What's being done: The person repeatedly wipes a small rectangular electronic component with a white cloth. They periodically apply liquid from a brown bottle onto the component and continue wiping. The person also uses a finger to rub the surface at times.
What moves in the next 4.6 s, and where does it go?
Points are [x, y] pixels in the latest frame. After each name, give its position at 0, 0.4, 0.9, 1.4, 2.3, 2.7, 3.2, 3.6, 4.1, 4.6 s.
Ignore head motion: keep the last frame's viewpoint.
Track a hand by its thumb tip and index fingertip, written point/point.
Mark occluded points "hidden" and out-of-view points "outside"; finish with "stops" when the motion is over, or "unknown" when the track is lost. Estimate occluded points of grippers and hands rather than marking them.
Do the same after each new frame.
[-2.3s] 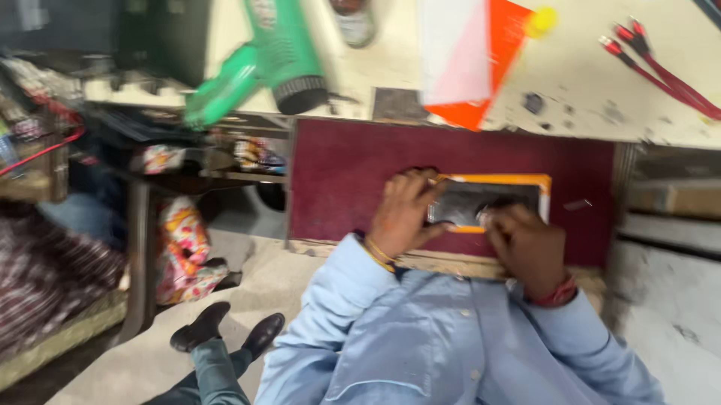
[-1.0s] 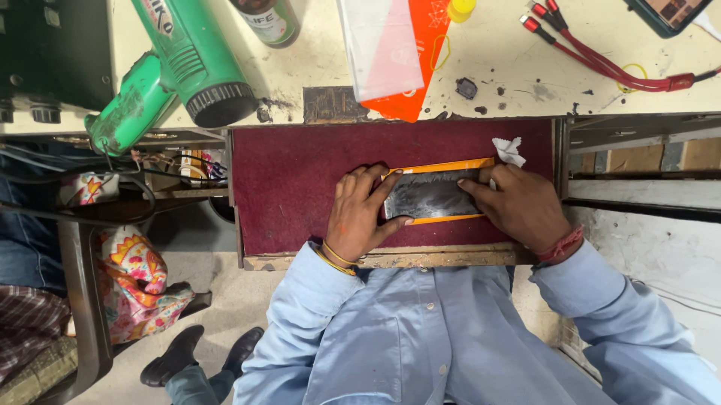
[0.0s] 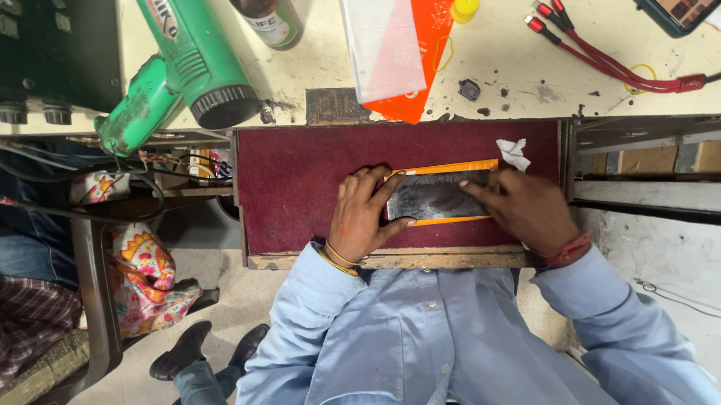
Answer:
right hand: [484, 198]/[460, 185] [473, 195]/[454, 187] [472, 197]/[452, 186] [470, 198]/[448, 185] [472, 194]/[454, 182] [454, 219]/[447, 191] [447, 214]/[454, 177] [432, 232]/[440, 184] [429, 230]/[438, 183] [425, 234]/[432, 184]

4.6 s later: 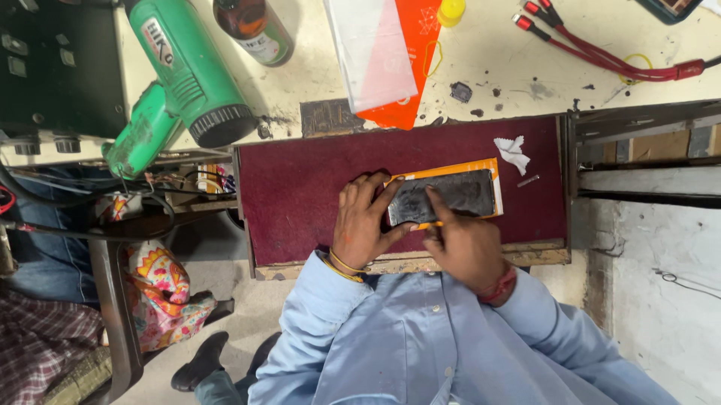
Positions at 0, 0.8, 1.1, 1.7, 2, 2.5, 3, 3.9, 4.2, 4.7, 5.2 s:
right hand: [430, 236]/[433, 186] [430, 226]/[432, 181] [423, 234]/[418, 193] [461, 254]/[452, 213] [463, 260]/[460, 215] [464, 259]/[460, 214] [474, 251]/[477, 211] [476, 251]/[480, 209] [468, 257]/[470, 215] [475, 250]/[474, 213] [471, 247]/[476, 209]

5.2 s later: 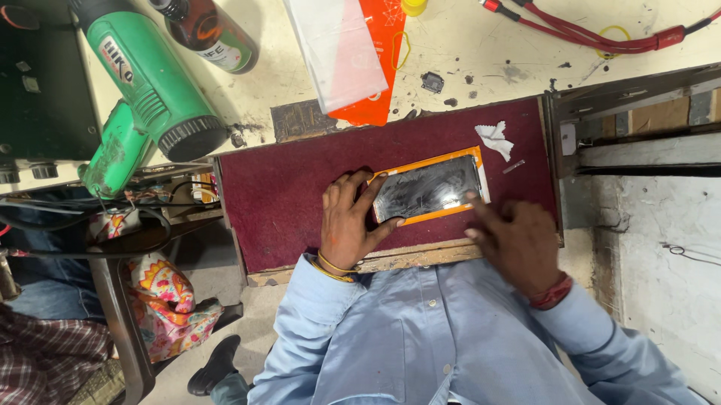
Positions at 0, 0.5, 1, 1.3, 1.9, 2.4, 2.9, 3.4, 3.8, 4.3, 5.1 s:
small white cloth: [495, 138] [495, 138] [495, 138] [495, 138] [487, 132] [521, 159] [394, 181] [404, 191] [398, 195] [405, 193] [435, 196]
brown bottle: [212, 35] [212, 35] [212, 35] [212, 35] [201, 20] [300, 121] [325, 166] [356, 177] [340, 194] [369, 194] [278, 111]
left hand: [399, 222]/[381, 175] [401, 221]/[382, 175] [400, 222]/[382, 173] [382, 202]/[339, 147] [248, 10]/outside [329, 140]/[277, 87] [346, 174]/[359, 145] [374, 184]/[394, 161] [348, 197]/[361, 167] [390, 201]/[413, 175] [313, 124]/[255, 82]
right hand: [464, 236]/[466, 197] [454, 245]/[448, 204] [466, 230]/[473, 204] [511, 193]/[515, 179] [496, 143]/[496, 126] [527, 167]/[521, 145] [399, 177]/[391, 166] [418, 187]/[408, 177] [409, 195]/[398, 186] [419, 191]/[410, 179] [447, 195]/[434, 187]

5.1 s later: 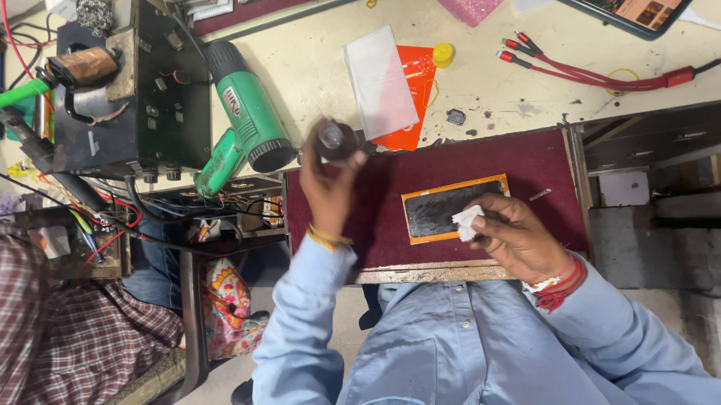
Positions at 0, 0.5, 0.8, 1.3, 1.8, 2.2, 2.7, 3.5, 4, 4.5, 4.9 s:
small white cloth: [467, 222] [562, 207] [518, 222] [488, 222] [505, 213] [482, 227] [482, 232] [483, 231] [468, 230] [472, 232] [488, 227]
brown bottle: [336, 142] [290, 91] stops
left hand: [362, 153]/[322, 121] [322, 93]/[251, 96] [445, 242]/[423, 192] [444, 242]/[424, 197] stops
right hand: [479, 221]/[467, 214] [567, 208]/[565, 196] [521, 228]/[515, 215] [494, 233]/[490, 220] [498, 218]/[502, 215] [488, 230]/[488, 220] [487, 235]/[492, 228] [489, 234]/[492, 227] [475, 235]/[482, 228] [480, 238]/[486, 230] [484, 232]/[486, 223]

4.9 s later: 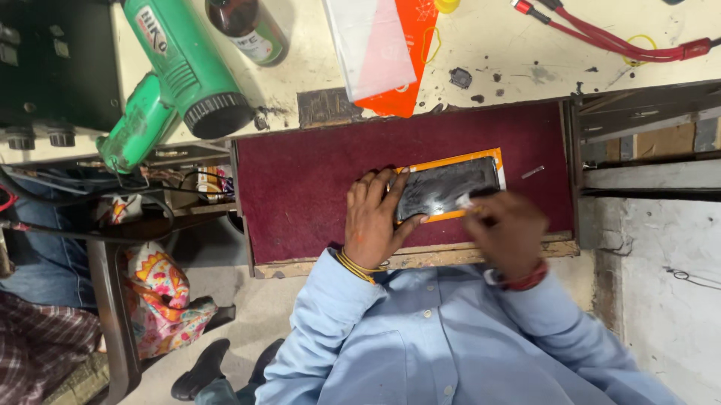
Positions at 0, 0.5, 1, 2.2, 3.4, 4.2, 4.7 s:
small white cloth: [464, 202] [432, 204] [446, 197] [461, 199] [440, 188] [440, 180] [442, 174]
right hand: [462, 208]/[465, 198] [446, 207]/[451, 198] [446, 204]/[456, 204] [462, 203]/[467, 205] [450, 186]/[457, 180] [447, 184]/[453, 180] [445, 181]/[454, 175]

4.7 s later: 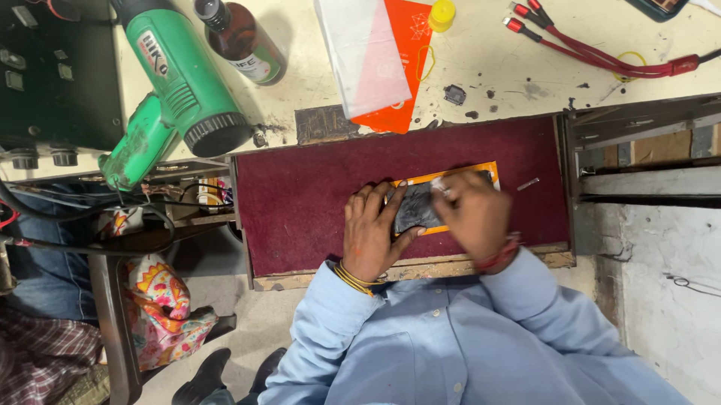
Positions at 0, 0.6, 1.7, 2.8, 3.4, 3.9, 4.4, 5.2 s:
small white cloth: [439, 185] [433, 189] [463, 180] [446, 196] [456, 194] [467, 186] [462, 180] [421, 196]
left hand: [422, 231]/[403, 183] [421, 232]/[405, 185] [422, 230]/[404, 183] [421, 230]/[404, 183] [422, 231]/[404, 183] [411, 236]/[402, 181] [410, 235]/[388, 172] [410, 236]/[386, 174]
right hand: [443, 192]/[451, 186] [442, 192]/[449, 187] [451, 184]/[461, 181] [441, 203]/[451, 203] [445, 201]/[457, 205] [475, 194]/[481, 189] [446, 184]/[454, 183] [431, 201]/[436, 191]

